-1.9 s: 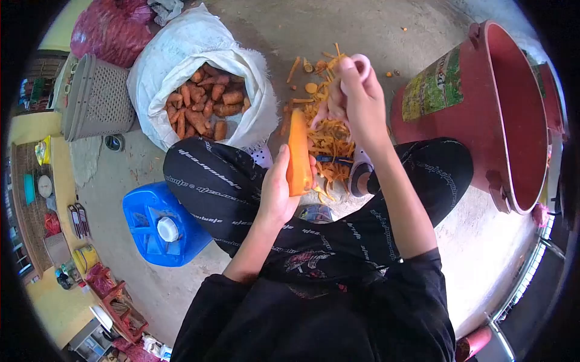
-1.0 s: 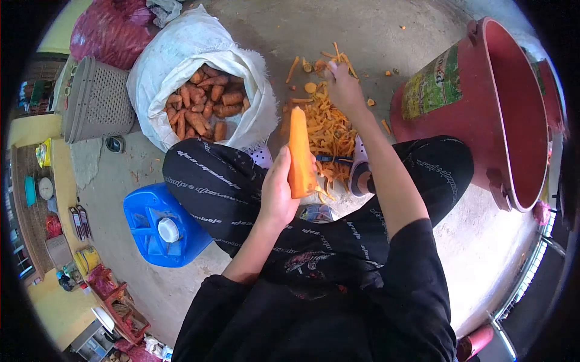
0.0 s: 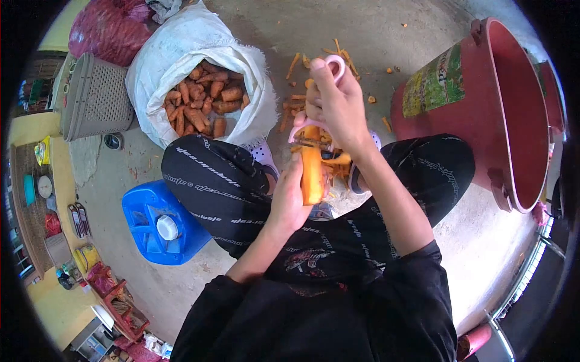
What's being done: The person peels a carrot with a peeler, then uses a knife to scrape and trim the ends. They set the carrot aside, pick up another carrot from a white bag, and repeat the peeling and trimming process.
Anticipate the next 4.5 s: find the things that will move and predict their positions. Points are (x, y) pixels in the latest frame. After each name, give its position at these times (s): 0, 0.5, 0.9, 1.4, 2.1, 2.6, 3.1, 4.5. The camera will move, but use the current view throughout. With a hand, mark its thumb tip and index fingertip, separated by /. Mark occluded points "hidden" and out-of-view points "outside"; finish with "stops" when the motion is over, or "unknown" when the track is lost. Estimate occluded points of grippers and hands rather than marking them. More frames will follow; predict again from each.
peeled orange carrot: (312, 163) (294, 151) (291, 141) (307, 155) (293, 148) (294, 142) (310, 164) (304, 165)
pink vegetable peeler: (319, 110) (332, 56) (322, 138) (330, 122) (337, 59) (321, 145) (324, 84) (315, 77)
left hand: (295, 156)/(317, 155) (278, 142)/(302, 134) (274, 138)/(295, 130) (290, 146)/(311, 148) (276, 140)/(300, 130) (280, 139)/(303, 133) (295, 156)/(316, 154) (288, 158)/(310, 153)
right hand: (317, 64)/(320, 78) (326, 53)/(338, 55) (324, 89)/(323, 108) (339, 74)/(338, 91) (323, 46)/(329, 55) (325, 99)/(324, 116) (327, 48)/(325, 59) (315, 42)/(315, 54)

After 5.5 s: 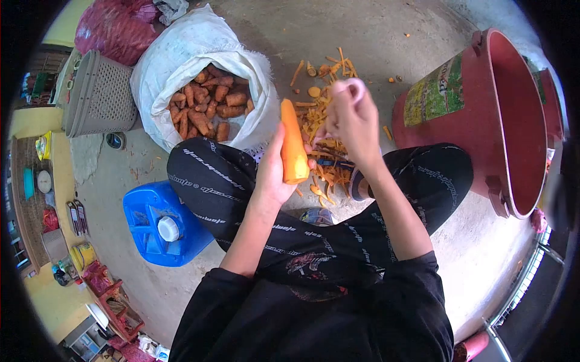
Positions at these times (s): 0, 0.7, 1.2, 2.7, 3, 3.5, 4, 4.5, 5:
peeled orange carrot: (293, 143) (316, 160) (310, 150) (310, 160) (313, 161) (314, 152) (311, 154) (318, 156) (312, 158)
pink vegetable peeler: (337, 119) (350, 80) (328, 151) (323, 126) (345, 84) (355, 100) (329, 138) (362, 104) (342, 131)
left hand: (278, 127)/(296, 126) (299, 144)/(325, 142) (289, 149)/(313, 153) (288, 148)/(314, 150) (290, 157)/(317, 160) (323, 174)/(310, 153) (330, 176)/(322, 162) (328, 185)/(316, 166) (328, 183)/(320, 172)
right hand: (336, 85)/(335, 97) (356, 41)/(355, 54) (331, 105)/(331, 121) (329, 77)/(326, 95) (340, 60)/(341, 72) (372, 71)/(368, 77) (340, 93)/(336, 105) (389, 65)/(385, 83) (365, 79)/(351, 91)

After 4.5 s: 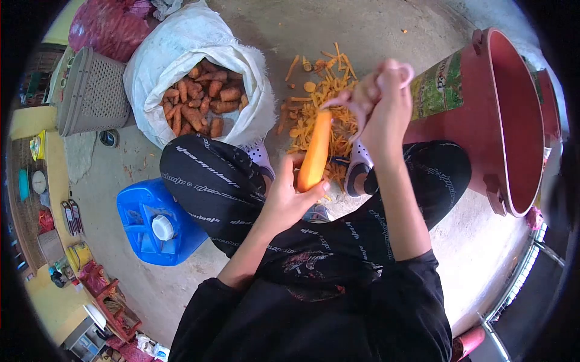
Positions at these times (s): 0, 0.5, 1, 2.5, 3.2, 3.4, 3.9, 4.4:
peeled orange carrot: (315, 152) (308, 154) (315, 157) (273, 143) (271, 142) (278, 139) (291, 126) (287, 121)
pink vegetable peeler: (362, 100) (342, 128) (364, 85) (310, 146) (336, 112) (330, 105) stops
blue-handled knife: (337, 160) (337, 160) (337, 160) (337, 160) (337, 160) (337, 160) (339, 120) (340, 82)
left hand: (325, 182)/(313, 163) (325, 181)/(317, 169) (324, 184)/(314, 168) (267, 124)/(277, 130) (264, 125)/(271, 127) (274, 128)/(277, 129) (280, 121)/(284, 123) (274, 117)/(276, 116)
right hand: (391, 61)/(385, 79) (366, 75)/(351, 86) (377, 50)/(375, 63) (292, 159)/(305, 138) (343, 95)/(344, 106) (334, 118)/(331, 123) (322, 157)/(324, 151) (335, 97)/(342, 90)

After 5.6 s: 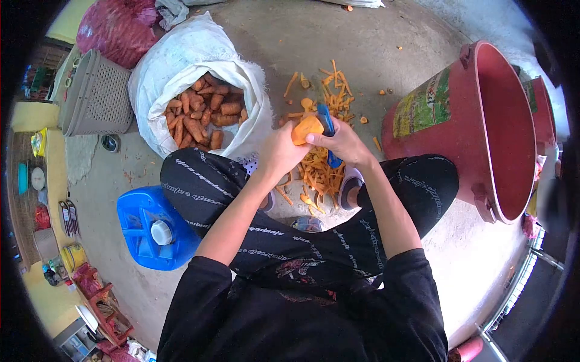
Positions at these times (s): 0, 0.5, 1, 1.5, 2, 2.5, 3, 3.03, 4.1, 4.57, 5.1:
blue-handled knife: (327, 123) (331, 117) (330, 107) (312, 137) (328, 115) (327, 126) (325, 131) (325, 131) (313, 143) (315, 135) (335, 135)
left hand: (311, 141)/(296, 131) (314, 146)/(303, 136) (295, 139)/(283, 134) (296, 138)/(282, 136) (307, 142)/(295, 134) (303, 148)/(293, 137) (301, 152)/(293, 146) (301, 152)/(293, 146) (294, 142)/(287, 137) (311, 150)/(304, 140) (307, 147)/(300, 138)
right hand: (307, 137)/(307, 124) (313, 126)/(313, 121) (326, 124)/(332, 119) (312, 145)/(319, 144) (322, 118)/(326, 121) (304, 150)/(337, 128) (303, 152)/(335, 133) (303, 152)/(335, 134) (299, 143)/(321, 149) (298, 134)/(322, 137) (343, 104)/(327, 131)

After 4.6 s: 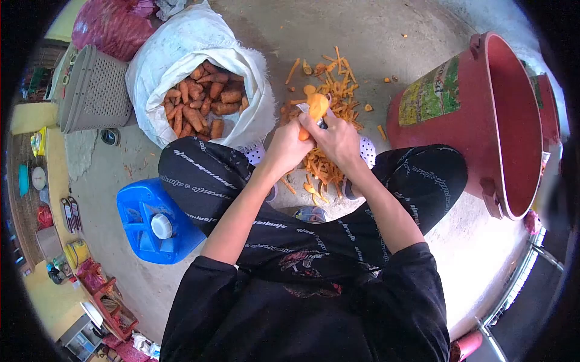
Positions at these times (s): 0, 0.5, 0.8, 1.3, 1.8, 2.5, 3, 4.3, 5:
peeled orange carrot: (314, 113) (307, 118) (304, 115) (307, 123) (301, 117) (307, 122) (306, 130) (338, 96) hidden
blue-handled knife: (319, 122) (341, 122) (348, 123) (334, 120) (316, 129) (310, 137) (307, 143) (380, 83) (528, 68)
left hand: (315, 138)/(308, 128) (311, 135)/(303, 126) (311, 132)/(304, 122) (306, 134)/(296, 128) (297, 129)/(289, 129) (300, 138)/(294, 137) (298, 143)/(294, 142) (299, 126)/(296, 123) (290, 131)/(285, 132)
right hand: (302, 122)/(326, 125) (349, 90)/(332, 118) (345, 93)/(341, 103) (316, 111)/(317, 116) (314, 138)/(322, 135) (316, 149)/(320, 147) (313, 152)/(317, 148) (349, 91)/(357, 88) (497, 48)/(518, 56)

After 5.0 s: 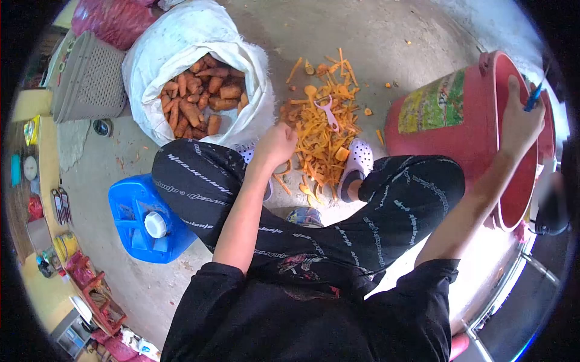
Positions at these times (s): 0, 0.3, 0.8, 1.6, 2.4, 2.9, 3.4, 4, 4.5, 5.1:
blue-handled knife: (535, 94) (356, 88) (341, 143) (314, 102) (348, 102) (337, 112) (367, 108) (350, 105) (343, 114) (339, 119)
unpeeled carrot: hidden hidden hidden (245, 87) (309, 125) (316, 131) (305, 119) (313, 121) (311, 118) (315, 120)
left hand: (293, 133)/(287, 133) (260, 116)/(258, 115) (236, 78)/(235, 69) (237, 90)/(241, 87) (326, 128)/(320, 123) (331, 149)/(329, 126) (293, 104)/(310, 104) (316, 131)/(308, 110) (310, 131)/(305, 106) (310, 129)/(308, 109)
right hand: (508, 73)/(526, 81) (346, 85)/(352, 91) (337, 144)/(344, 147) (303, 95)/(306, 106) (338, 90)/(333, 113) (315, 127)/(329, 100) (359, 93)/(360, 102) (350, 111)/(354, 110) (314, 132)/(348, 123) (313, 129)/(343, 125)

